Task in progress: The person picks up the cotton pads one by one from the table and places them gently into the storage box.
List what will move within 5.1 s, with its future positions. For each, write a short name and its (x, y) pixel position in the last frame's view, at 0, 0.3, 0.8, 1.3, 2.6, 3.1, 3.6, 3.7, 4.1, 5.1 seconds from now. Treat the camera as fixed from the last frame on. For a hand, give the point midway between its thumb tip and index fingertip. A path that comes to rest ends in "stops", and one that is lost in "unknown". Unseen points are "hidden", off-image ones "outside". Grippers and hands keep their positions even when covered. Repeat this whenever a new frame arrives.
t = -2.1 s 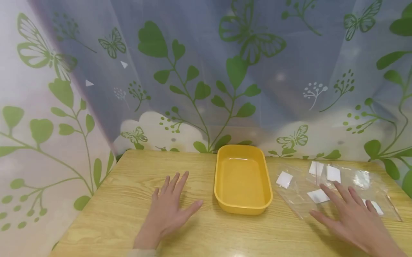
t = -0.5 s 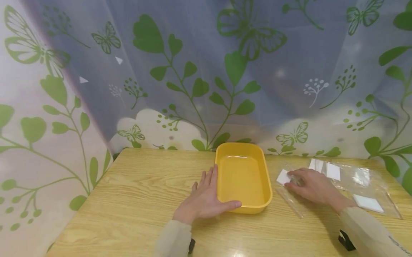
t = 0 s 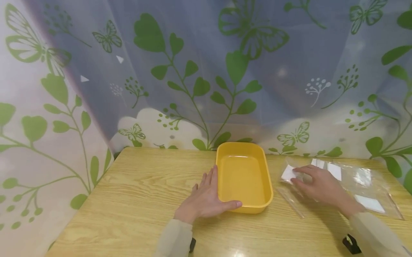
white cotton pad in clear zip bag: (289, 175) (292, 172) (286, 172) (271, 175) (243, 188) (242, 194) stops
white cotton pad in larger clear zip bag: (298, 201) (298, 201) (298, 201) (298, 201) (298, 201) (298, 201) (298, 201) (298, 201) (298, 201) (314, 194)
right hand: (287, 173) (291, 171) (285, 172) (272, 175) (246, 179) (255, 179) (273, 182) (277, 184) (290, 189) (307, 192)

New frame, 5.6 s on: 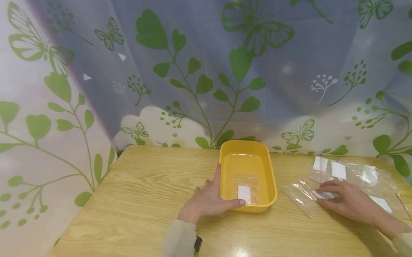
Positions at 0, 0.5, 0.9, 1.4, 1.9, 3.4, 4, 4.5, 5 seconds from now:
white cotton pad in larger clear zip bag: (319, 195) (316, 195) (313, 195) (309, 194) (305, 193) (292, 176) (264, 173) (256, 172) (250, 174)
right hand: (312, 194) (314, 195) (310, 191) (309, 189) (305, 189) (297, 173) (272, 167) (262, 167) (254, 169)

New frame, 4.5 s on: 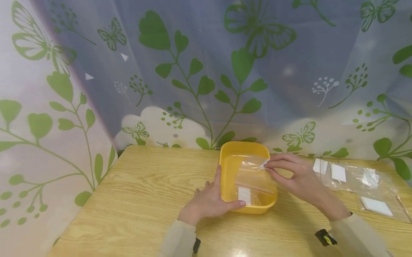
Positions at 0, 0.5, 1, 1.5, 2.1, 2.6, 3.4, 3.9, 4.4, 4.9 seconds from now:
white cotton pad in larger clear zip bag: (257, 173) (251, 175) (247, 176) stops
right hand: (263, 168) (255, 170) (250, 172) (251, 173) (257, 169) (268, 168) (282, 169) (290, 170) (300, 171) (311, 168)

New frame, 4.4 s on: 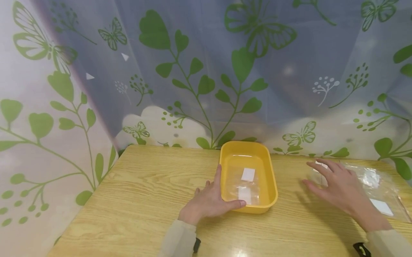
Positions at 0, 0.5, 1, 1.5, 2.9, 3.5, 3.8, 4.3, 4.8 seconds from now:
white cotton pad in clear zip bag: (339, 173) (339, 173) (339, 173) (339, 173) (333, 177) (326, 176) (320, 175) (313, 174) (305, 173)
right hand: (300, 170) (312, 168) (321, 167) (326, 169) (327, 180) (323, 180) (320, 180) (312, 180) (305, 180)

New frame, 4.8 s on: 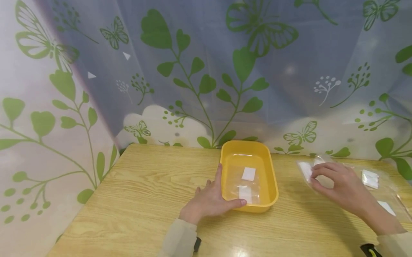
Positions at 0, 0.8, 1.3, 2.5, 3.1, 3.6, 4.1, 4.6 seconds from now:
white cotton pad in clear zip bag: (306, 172) (293, 170) (283, 168) (253, 168) (244, 172) (243, 183) stops
right hand: (305, 180) (295, 178) (285, 174) (258, 174) (251, 177) (250, 178) (258, 172) (260, 170)

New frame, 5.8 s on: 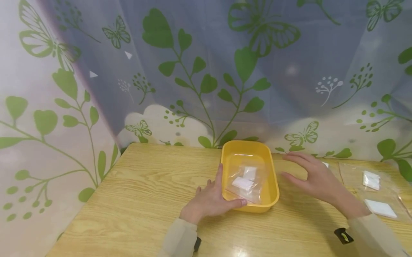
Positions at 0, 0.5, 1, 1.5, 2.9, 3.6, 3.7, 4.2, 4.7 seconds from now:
white cotton pad in clear zip bag: (325, 165) (325, 165) (325, 165) (325, 165) (325, 165) (321, 172) (321, 173) (319, 175) (316, 173)
right hand: (280, 165) (294, 167) (308, 167) (320, 166) (317, 167) (317, 175) (317, 175) (316, 174) (312, 172)

